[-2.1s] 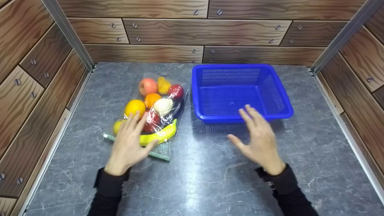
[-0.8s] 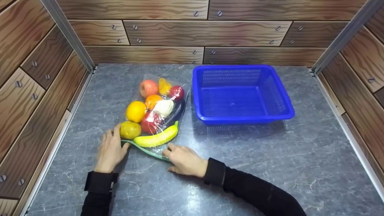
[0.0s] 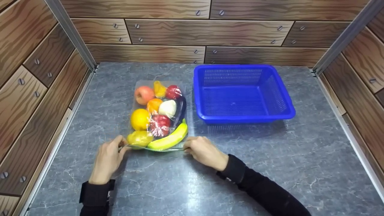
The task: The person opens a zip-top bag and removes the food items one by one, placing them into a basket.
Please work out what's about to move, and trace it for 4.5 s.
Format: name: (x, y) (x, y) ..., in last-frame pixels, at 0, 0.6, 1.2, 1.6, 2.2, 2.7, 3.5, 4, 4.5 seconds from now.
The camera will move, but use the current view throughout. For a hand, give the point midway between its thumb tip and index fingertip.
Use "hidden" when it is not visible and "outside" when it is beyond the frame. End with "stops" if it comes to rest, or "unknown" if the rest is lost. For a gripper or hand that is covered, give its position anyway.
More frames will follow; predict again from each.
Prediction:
clear zip-top bag with green seal: (158, 117) (163, 122) (174, 134) (190, 141) (206, 143) (209, 148) (207, 157) (201, 150) (199, 143)
yellow potato: (140, 139) (146, 141) (150, 140) (162, 146) (191, 151) (195, 157) (202, 162) (192, 151) (184, 144)
red bell pepper: (160, 125) (168, 126) (176, 130) (194, 151) (214, 148) (218, 153) (222, 162) (214, 154) (207, 149)
yellow banana: (171, 140) (179, 137) (190, 137) (206, 138) (220, 130) (222, 132) (229, 145) (207, 132) (210, 131)
yellow-orange lemon: (140, 119) (146, 127) (152, 127) (162, 139) (175, 155) (178, 156) (183, 163) (176, 151) hidden
left hand: (136, 148) (141, 145) (144, 138) (157, 131) (185, 134) (192, 141) (209, 142) (192, 132) (176, 126)
right hand: (190, 152) (207, 141) (229, 134) (250, 127) (269, 124) (269, 128) (211, 143) (222, 139) (238, 136)

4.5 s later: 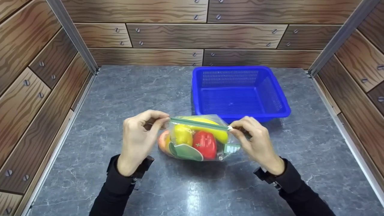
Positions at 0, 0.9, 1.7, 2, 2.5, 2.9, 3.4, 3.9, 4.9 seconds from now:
clear zip-top bag with green seal: (197, 139) (194, 141) (190, 141) (191, 141) (193, 152) (192, 154) (192, 145) (189, 140) (188, 142)
yellow potato: (182, 136) (177, 136) (179, 137) (181, 143) (188, 159) (189, 162) (183, 149) (178, 144) (178, 147)
red bell pepper: (205, 145) (199, 146) (201, 145) (203, 147) (206, 154) (207, 157) (202, 147) (198, 145) (191, 148)
yellow banana: (207, 125) (203, 128) (198, 126) (198, 127) (207, 131) (209, 131) (194, 128) (189, 122) (184, 119)
yellow-orange lemon: hidden hidden (164, 145) (167, 147) (170, 151) (170, 155) (170, 152) (165, 149) (167, 141)
left hand: (175, 121) (174, 123) (179, 123) (195, 117) (208, 140) (204, 145) (193, 125) (190, 117) (193, 118)
right hand: (235, 132) (239, 127) (217, 141) (220, 143) (217, 149) (216, 152) (223, 156) (219, 153) (181, 152)

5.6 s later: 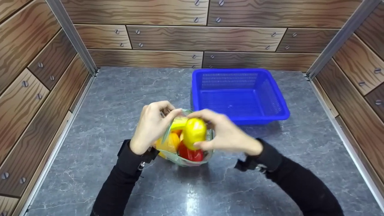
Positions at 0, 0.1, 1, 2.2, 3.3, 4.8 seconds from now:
yellow potato: (194, 133) (205, 124) (238, 87) (242, 97) stops
red bell pepper: (191, 152) (191, 152) (191, 152) (191, 152) (190, 149) (202, 138)
right hand: (197, 134) (206, 126) (238, 88) (238, 79) (192, 151) (207, 146)

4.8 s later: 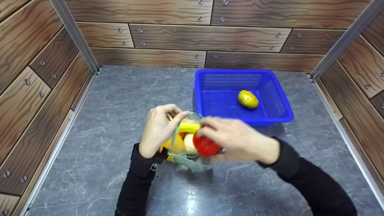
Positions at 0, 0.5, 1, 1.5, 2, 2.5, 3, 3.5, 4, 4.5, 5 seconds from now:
red bell pepper: (206, 143) (236, 97) (252, 103) (256, 110) (253, 114) stops
yellow banana: (188, 127) (188, 127) (188, 127) (188, 127) (188, 127) (188, 127) (188, 127) hidden hidden hidden (180, 138)
right hand: (209, 149) (237, 103) (255, 107) (261, 113) (251, 107) (208, 138) (189, 141) (185, 132) (184, 132) (183, 128) (190, 131)

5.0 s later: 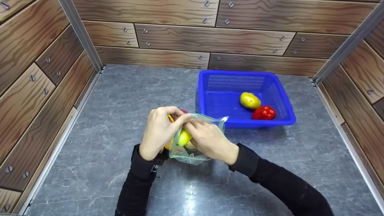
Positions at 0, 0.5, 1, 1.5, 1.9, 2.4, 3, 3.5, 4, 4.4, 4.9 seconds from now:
clear zip-top bag with green seal: (190, 143) (191, 141) (193, 140) (192, 139) (193, 139) (192, 138) (193, 138) (192, 138) (189, 140) (186, 141) (182, 138)
yellow banana: (184, 137) (212, 132) (236, 104) (233, 96) (232, 104) (232, 111) (230, 115) stops
right hand: (194, 131) (211, 130) (237, 101) (230, 96) (229, 107) (229, 112) (223, 107) (212, 128) (189, 143) (183, 148) (179, 147)

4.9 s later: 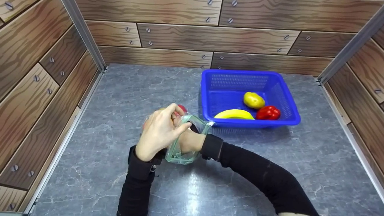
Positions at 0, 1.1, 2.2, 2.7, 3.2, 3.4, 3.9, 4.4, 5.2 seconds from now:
yellow-orange lemon: hidden (216, 114) (221, 100) (222, 101) (219, 93) stops
right hand: (182, 147) (218, 122) (224, 106) (225, 104) (227, 97) (223, 101) (201, 137) (190, 143) (189, 147)

